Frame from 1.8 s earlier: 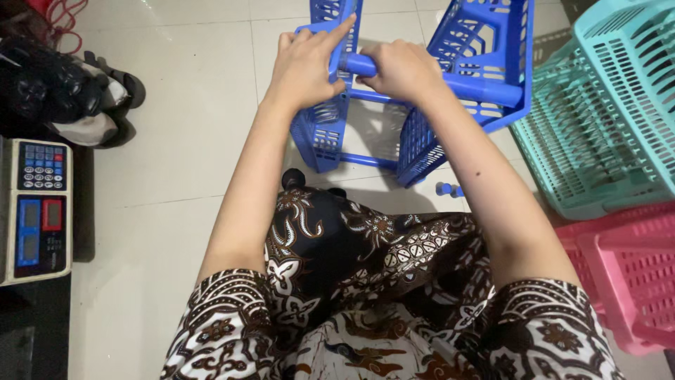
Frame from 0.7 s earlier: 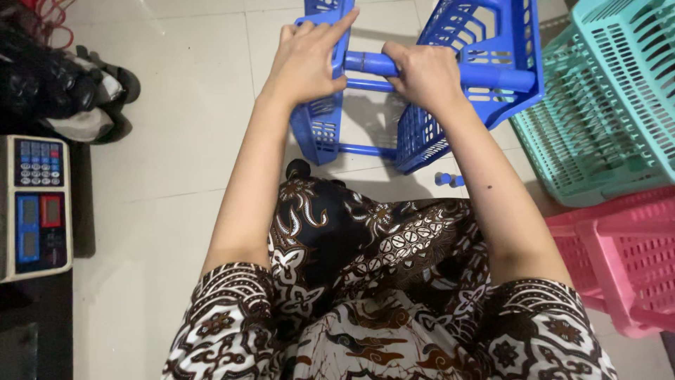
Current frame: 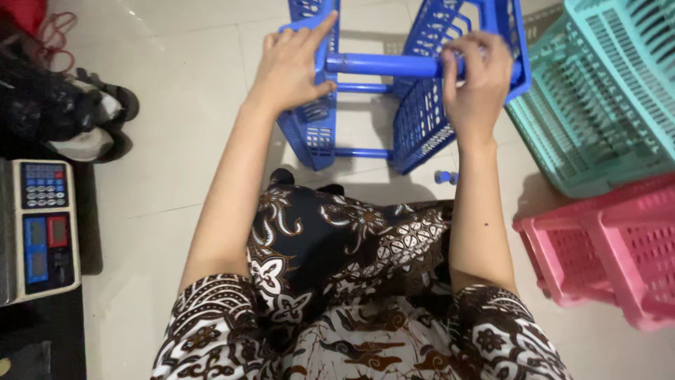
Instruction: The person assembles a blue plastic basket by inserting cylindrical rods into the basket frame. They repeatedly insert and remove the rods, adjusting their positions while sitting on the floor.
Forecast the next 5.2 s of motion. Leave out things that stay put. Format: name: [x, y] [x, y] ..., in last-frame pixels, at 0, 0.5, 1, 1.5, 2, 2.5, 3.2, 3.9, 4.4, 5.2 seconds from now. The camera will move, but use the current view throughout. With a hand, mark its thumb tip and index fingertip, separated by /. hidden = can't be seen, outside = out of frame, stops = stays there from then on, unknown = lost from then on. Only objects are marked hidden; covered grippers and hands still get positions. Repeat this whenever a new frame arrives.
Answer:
blue plastic two-tier basket rack: [390, 80] [386, 85] [380, 87] [378, 85] [375, 84] [370, 83] [369, 79] [371, 87] stops
blue cylindrical rod: [406, 66] [393, 67] [384, 75] [383, 71] [380, 66] [371, 66] [376, 61] [377, 71] [372, 72] [370, 67]
left hand: [333, 90]/[331, 12] [408, 105]/[415, 47] [431, 98]/[432, 77] [423, 91]/[430, 62] [433, 103]/[412, 64] [442, 105]/[423, 82] [447, 98]/[423, 66] [459, 78]/[408, 76] [447, 77]/[413, 69] [444, 51]/[406, 82]
right hand: [448, 55]/[453, 50] [514, 53]/[520, 41] [494, 73]/[511, 36] [495, 72]/[502, 42] [486, 75]/[498, 40] [481, 77]/[477, 52] [488, 70]/[482, 53] [490, 71]/[480, 57] stops

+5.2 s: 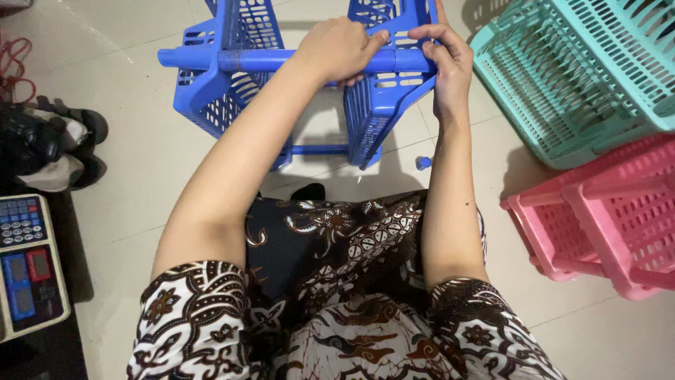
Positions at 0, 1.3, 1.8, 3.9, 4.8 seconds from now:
blue plastic two-tier basket rack: [312, 78] [315, 80] [317, 81] [317, 116] [309, 89]
blue cylindrical rod: [313, 60] [296, 57] [259, 45] [409, 140] [395, 144]
left hand: [384, 37]/[353, 72] [364, 37]/[331, 54] [322, 30]/[303, 29] [401, 131]/[409, 110] [403, 114]/[433, 75]
right hand: [427, 52]/[414, 41] [424, 51]/[410, 40] [433, 49]/[420, 37] [430, 114]/[447, 112] [394, 139]/[399, 138]

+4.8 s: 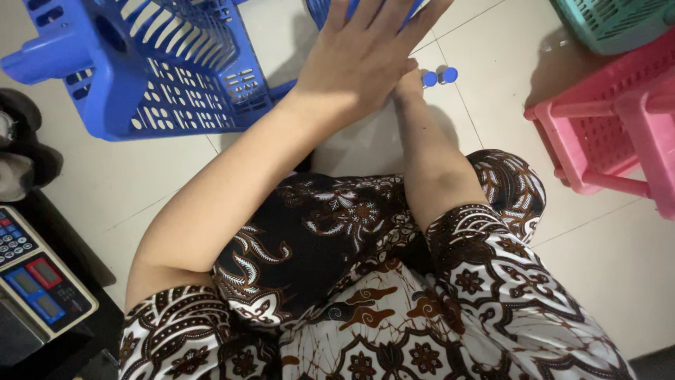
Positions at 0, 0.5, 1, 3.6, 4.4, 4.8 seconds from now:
blue plastic two-tier basket rack: [253, 47] [255, 53] [285, 12] outside [187, 29] [252, 0]
left hand: [393, 58]/outside [392, 63]/[445, 7] unknown
right hand: [384, 61]/[390, 57] outside outside [258, 91]/[267, 11] [298, 41]/outside outside

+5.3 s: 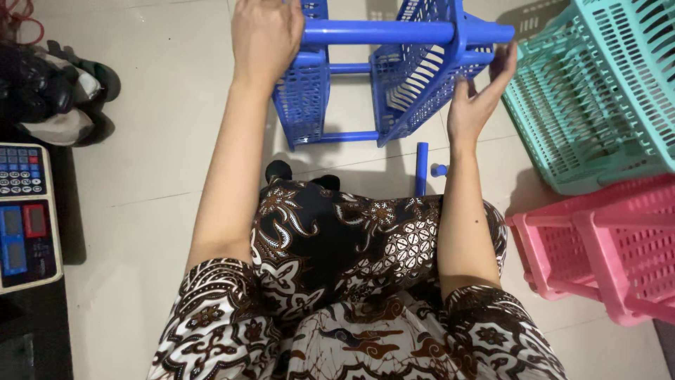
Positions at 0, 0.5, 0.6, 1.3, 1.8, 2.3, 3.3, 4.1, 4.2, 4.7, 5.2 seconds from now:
blue cylindrical rod: [378, 33] [388, 57] [392, 61] [405, 64] [394, 66] [390, 65] [388, 63] [376, 62] [377, 64] [368, 68] [369, 67]
left hand: [295, 8]/[287, 19] [317, 25]/[299, 44] [317, 27]/[300, 44] [304, 21]/[291, 38] [310, 18]/[296, 37] [309, 16]/[296, 35] [399, 60]/[392, 32] [417, 60]/[423, 51] [417, 59]/[426, 47] [425, 73]/[423, 62] [427, 91]/[413, 83]
right hand: [463, 76]/[514, 43] [353, 78]/[355, 52] [349, 81]/[355, 64] [364, 50]/[357, 43] [350, 60]/[349, 49] [348, 63]/[346, 51] [492, 62]/[480, 41] [480, 64]/[475, 44] [480, 63]/[475, 44] [478, 64]/[471, 46] [476, 63]/[469, 47]

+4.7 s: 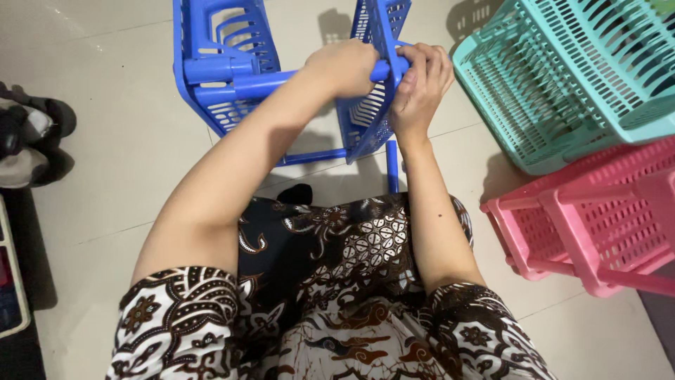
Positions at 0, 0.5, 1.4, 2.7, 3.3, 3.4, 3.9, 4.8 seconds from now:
blue cylindrical rod: [311, 79] [310, 78] [307, 84] [305, 81] [307, 71] stops
left hand: [368, 80]/[365, 69] [370, 97]/[358, 91] [361, 99]/[353, 85] [361, 102]/[354, 90] [356, 75]/[354, 56] [362, 90]/[353, 65] [353, 61]/[349, 51] [359, 83]/[360, 55]

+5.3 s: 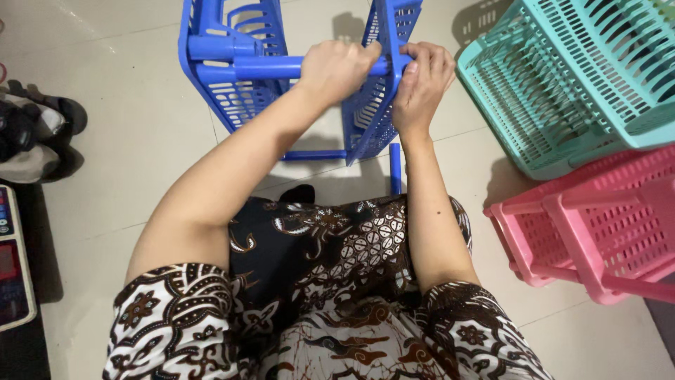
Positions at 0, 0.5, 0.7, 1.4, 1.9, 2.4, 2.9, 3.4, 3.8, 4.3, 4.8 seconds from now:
blue plastic two-tier basket rack: [303, 74] [301, 77] [300, 75] [303, 76] [303, 77] [301, 80] [301, 81] [300, 84] [305, 89] [300, 118] [300, 118]
blue cylindrical rod: [311, 66] [310, 70] [308, 64] [308, 66] [307, 67] [303, 69] [291, 57] [299, 74] [350, 57] [382, 100] [413, 183]
left hand: [361, 67]/[363, 56] [371, 91]/[361, 63] [364, 70]/[358, 48] [365, 71]/[366, 55] [367, 93]/[364, 63] [362, 87]/[357, 56] [349, 68]/[341, 59] [350, 85]/[333, 61] [381, 67]/[356, 33] [386, 114]/[381, 91] [364, 187]/[375, 158]
right hand: [410, 64]/[403, 53] [378, 73]/[415, 43] [380, 68]/[418, 39] [375, 72]/[402, 46] [376, 71]/[402, 49] [373, 72]/[399, 50] [374, 72]/[400, 50] [371, 78]/[403, 43] [370, 80]/[393, 48] [369, 133]/[370, 109] [428, 208]/[420, 197]

